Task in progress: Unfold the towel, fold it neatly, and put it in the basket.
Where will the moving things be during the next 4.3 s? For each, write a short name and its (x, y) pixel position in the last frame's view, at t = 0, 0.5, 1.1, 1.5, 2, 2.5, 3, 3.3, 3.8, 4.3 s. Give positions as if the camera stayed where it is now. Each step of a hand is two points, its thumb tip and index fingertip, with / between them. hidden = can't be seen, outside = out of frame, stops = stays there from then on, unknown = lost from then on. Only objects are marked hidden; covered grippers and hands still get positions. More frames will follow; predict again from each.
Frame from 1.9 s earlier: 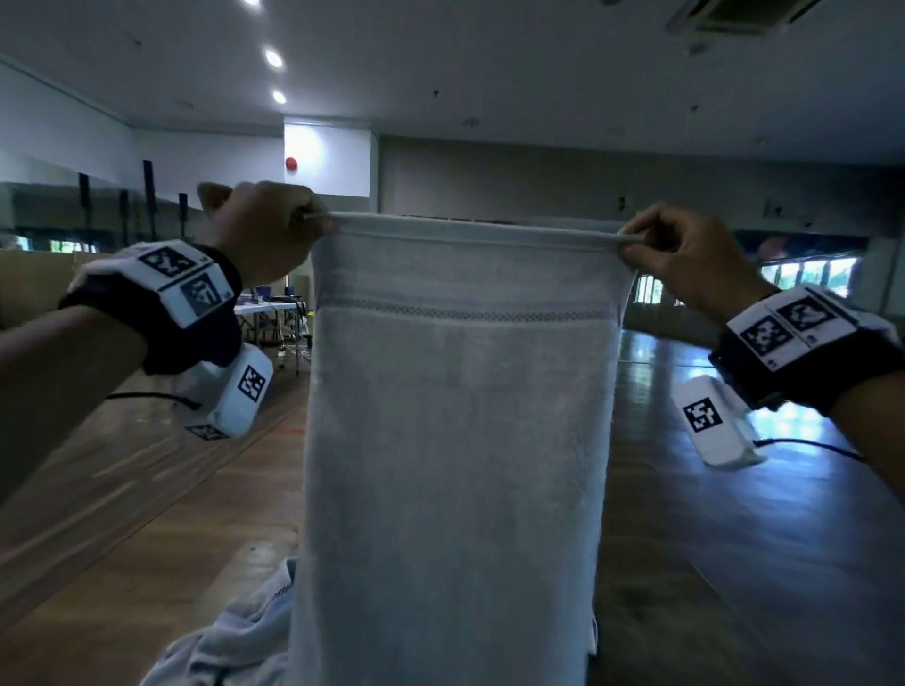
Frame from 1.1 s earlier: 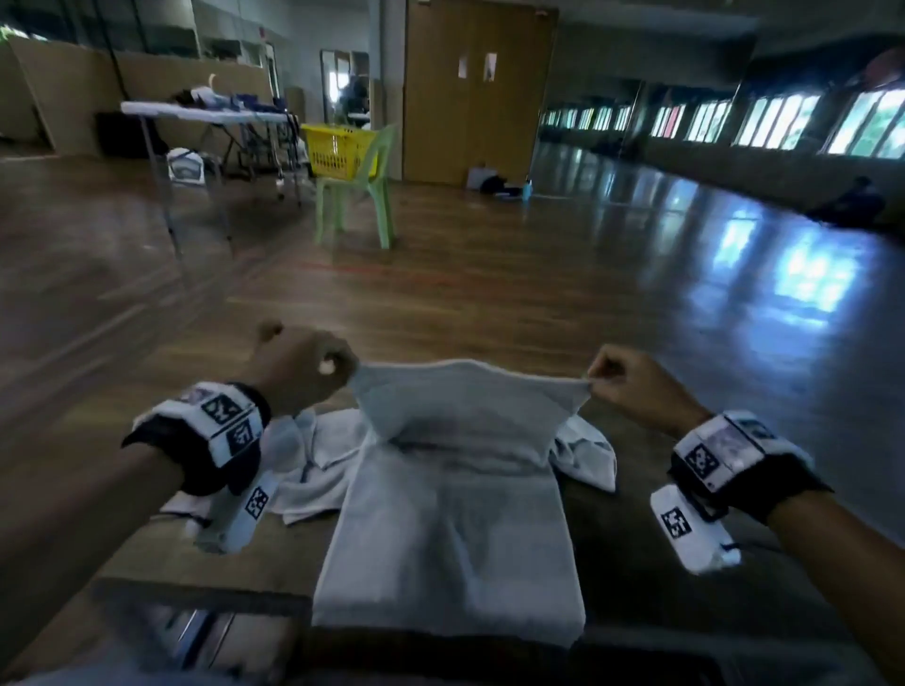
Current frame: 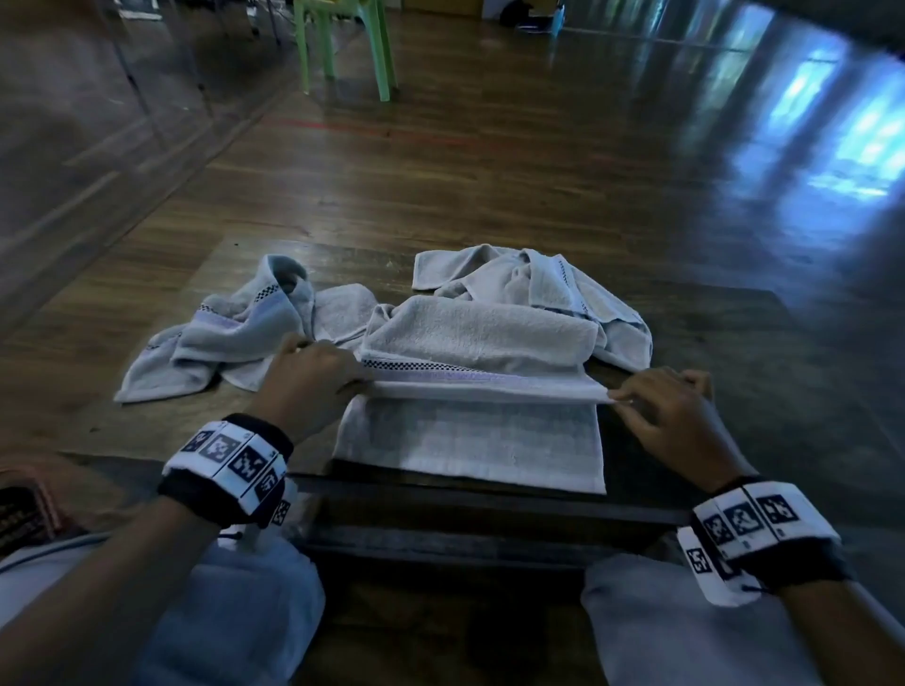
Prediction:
white towel with checkered stripe: (477, 392) (473, 394) (475, 395) (502, 370) (506, 430) (485, 412) (480, 412) (479, 411) (480, 436) (485, 477)
left hand: (362, 384)/(367, 387) (334, 450)/(347, 449) (338, 477)/(334, 473) (323, 337)/(320, 315) unknown
right hand: (621, 408)/(615, 401) (600, 493)/(587, 477) (608, 494)/(602, 480) (714, 371)/(704, 351) (755, 265)/(747, 250) (627, 434)/(617, 420) (618, 470)/(606, 457) (612, 476)/(602, 457) (614, 508)/(607, 495) (624, 411)/(614, 417)

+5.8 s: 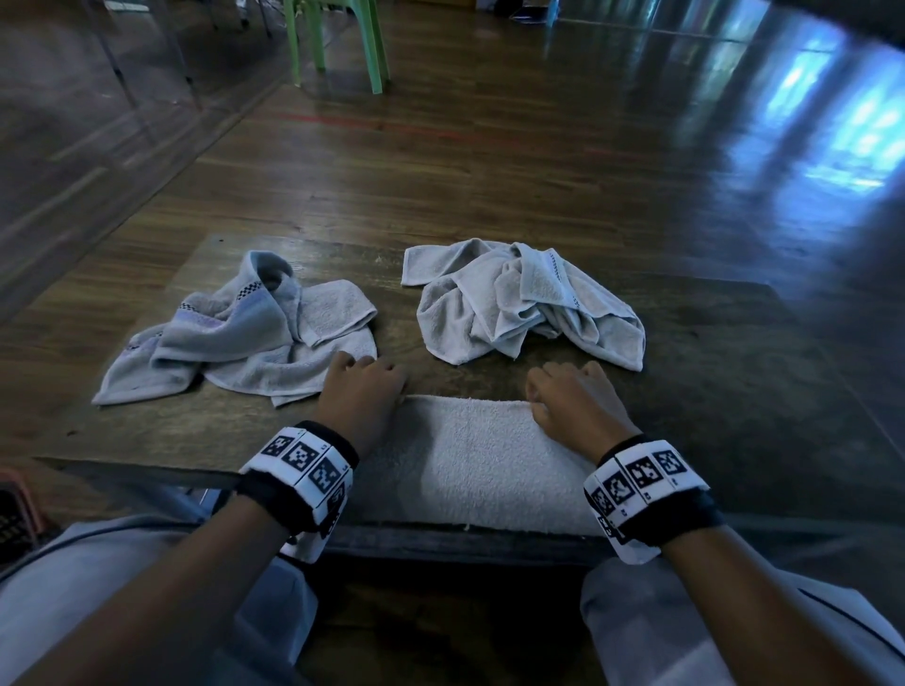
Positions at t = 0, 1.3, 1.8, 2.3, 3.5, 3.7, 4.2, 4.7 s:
white towel with checkered stripe: (474, 463) (442, 441) (452, 440) (392, 437) (458, 474) (474, 470) (478, 464) (479, 462)
left hand: (396, 388)/(403, 383) (572, 554)/(573, 503) (578, 521)/(563, 500) (361, 464)/(357, 479) (377, 420)/(373, 422) (417, 400)/(415, 409) (432, 396)/(428, 398) (430, 395)/(433, 396)
right hand: (531, 398)/(529, 392) (571, 410)/(567, 398) (582, 381)/(574, 363) (436, 350)/(422, 341) (473, 408)/(475, 394) (516, 418)/(519, 401) (532, 416)/(529, 396) (532, 409)/(533, 398)

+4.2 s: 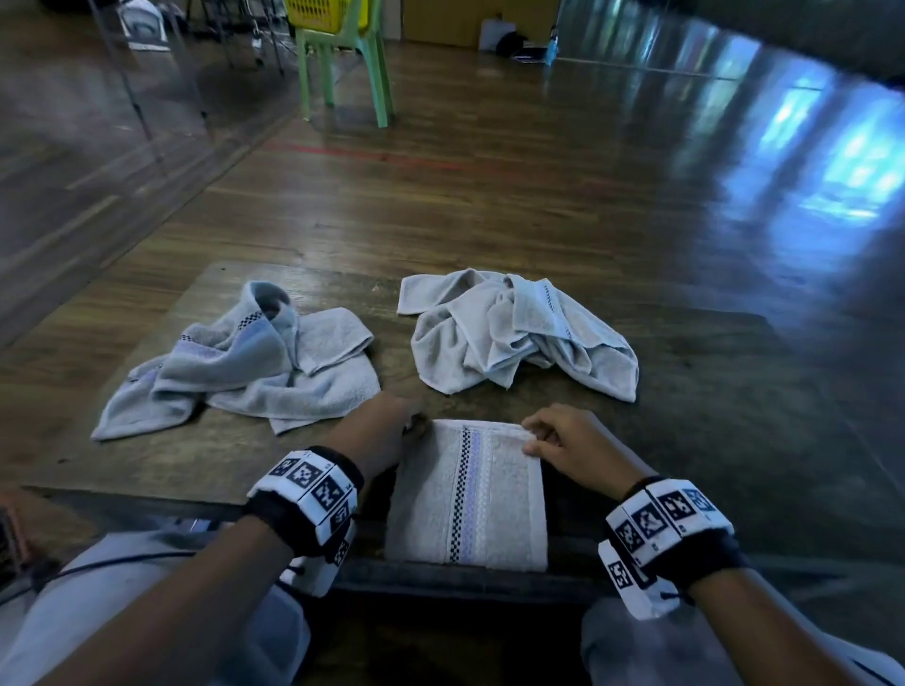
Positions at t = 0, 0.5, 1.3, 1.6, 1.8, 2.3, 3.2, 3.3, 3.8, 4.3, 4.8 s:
white towel with checkered stripe: (468, 495) (469, 493) (472, 488) (471, 485) (471, 481) (478, 483) (470, 483) (470, 483) (464, 483) (448, 490) (71, 584)
left hand: (423, 425)/(419, 427) (420, 424)/(423, 425) (428, 425)/(429, 421) (423, 416)/(417, 417) (420, 410)/(413, 412) (462, 452)/(453, 416) (408, 441)/(389, 404) (412, 449)/(392, 409) (412, 457)/(392, 424) (367, 451)/(358, 401) outside
right hand: (522, 446)/(520, 426) (522, 439)/(523, 429) (519, 430)/(523, 425) (516, 420)/(520, 419) (513, 419)/(513, 416) (498, 458)/(509, 421) (546, 447)/(546, 439) (530, 456)/(536, 458) (515, 452)/(523, 447) (531, 441)/(519, 402) (346, 377)/(294, 339)

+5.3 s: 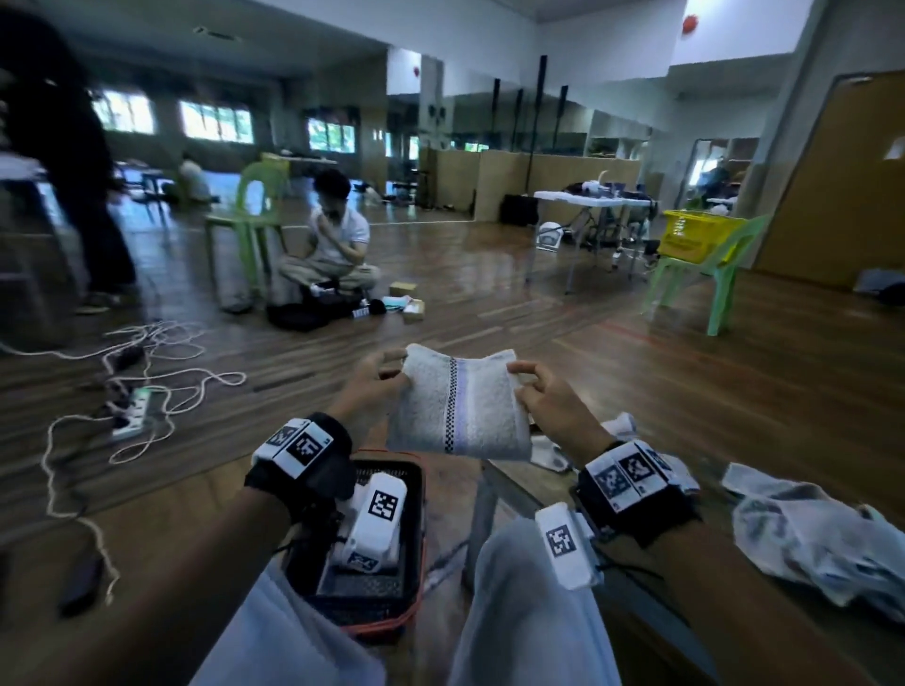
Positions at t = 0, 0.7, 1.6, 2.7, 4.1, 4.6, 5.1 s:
white towel with checkered stripe: (460, 405) (358, 509) (367, 531) (370, 519) stops
white towel with checkered stripe: (554, 453) (554, 453) (554, 453) (554, 453) (554, 453) (602, 453) (622, 458)
left hand: (410, 378)/(413, 357) (325, 494)/(330, 482) (339, 524)/(341, 511) (364, 417)/(358, 417) (633, 485)/(624, 491) (575, 464)/(589, 454) (595, 440)/(598, 440)
right hand: (519, 387)/(503, 370) (397, 496)/(389, 486) (389, 524)/(391, 513) (403, 423)/(410, 431) (706, 517)/(705, 511) (625, 465)/(613, 460) (644, 443)/(639, 446)

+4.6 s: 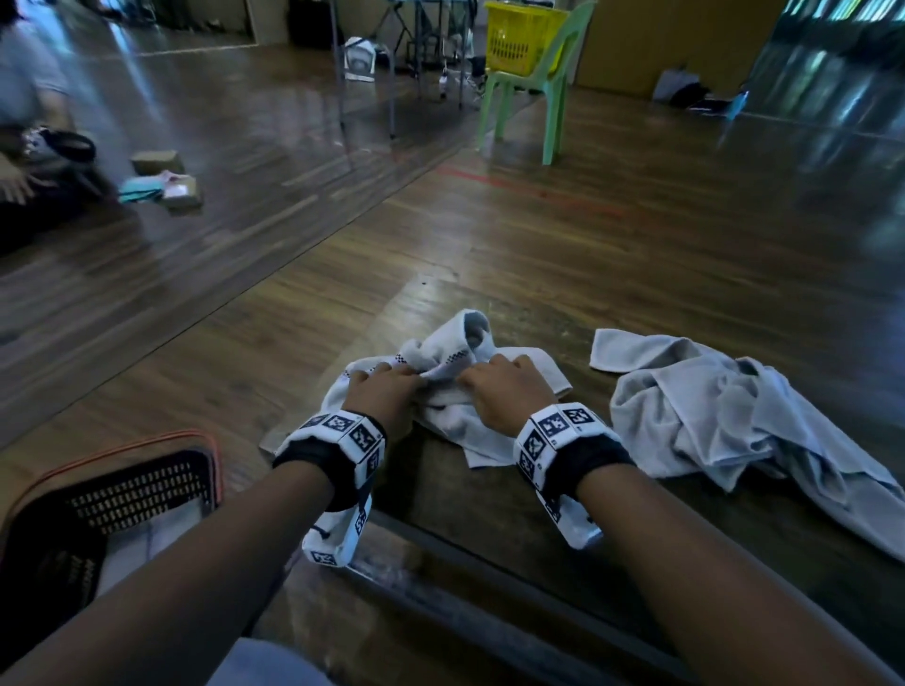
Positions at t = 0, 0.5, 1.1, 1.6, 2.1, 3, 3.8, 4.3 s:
white towel with checkered stripe: (445, 382) (471, 395) (625, 314) outside outside (601, 507) stops
left hand: (412, 406)/(431, 380) (431, 371)/(436, 367) (554, 142)/(502, 164) unknown
right hand: (480, 390)/(463, 382) (500, 360)/(494, 363) outside unknown

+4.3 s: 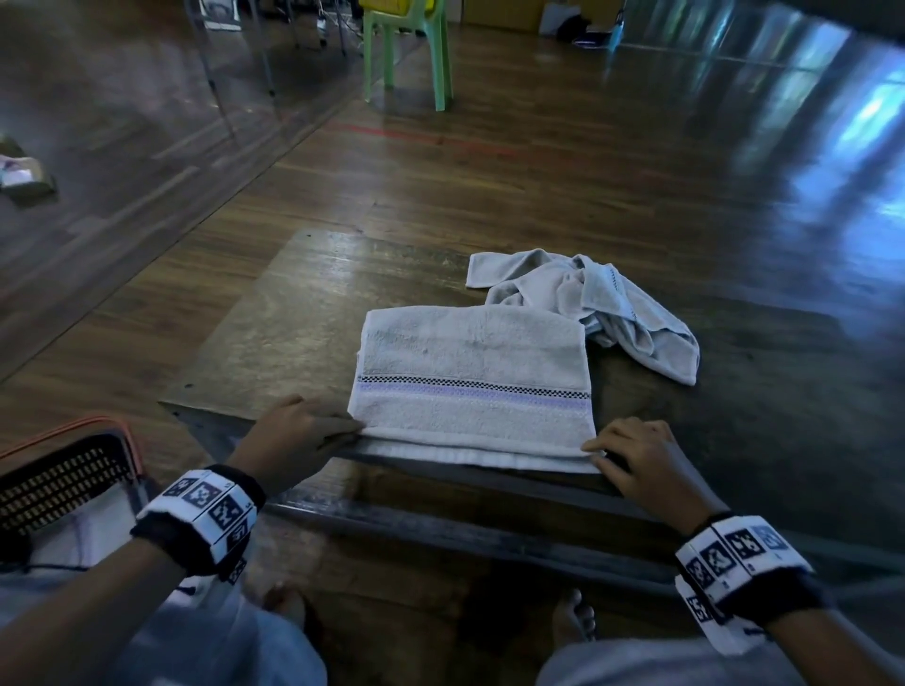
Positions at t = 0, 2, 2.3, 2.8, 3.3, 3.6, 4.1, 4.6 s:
white towel with checkered stripe: (474, 386) (504, 395) (487, 389) (483, 415) (484, 405) (483, 407) (480, 417) (493, 449)
left hand: (352, 439)/(359, 435) (342, 214)/(339, 203) (363, 275)/(369, 268) (354, 424)/(349, 431) (354, 403)/(359, 399) (358, 443)/(363, 436) (349, 443)/(352, 438) (344, 366)/(351, 368)
right hand: (593, 466)/(584, 452) (704, 250)/(692, 246) (645, 325)/(641, 314) (607, 464)/(599, 452) (616, 430)/(608, 416) (609, 478)/(595, 455) (606, 496)/(596, 480) (649, 388)/(636, 387)

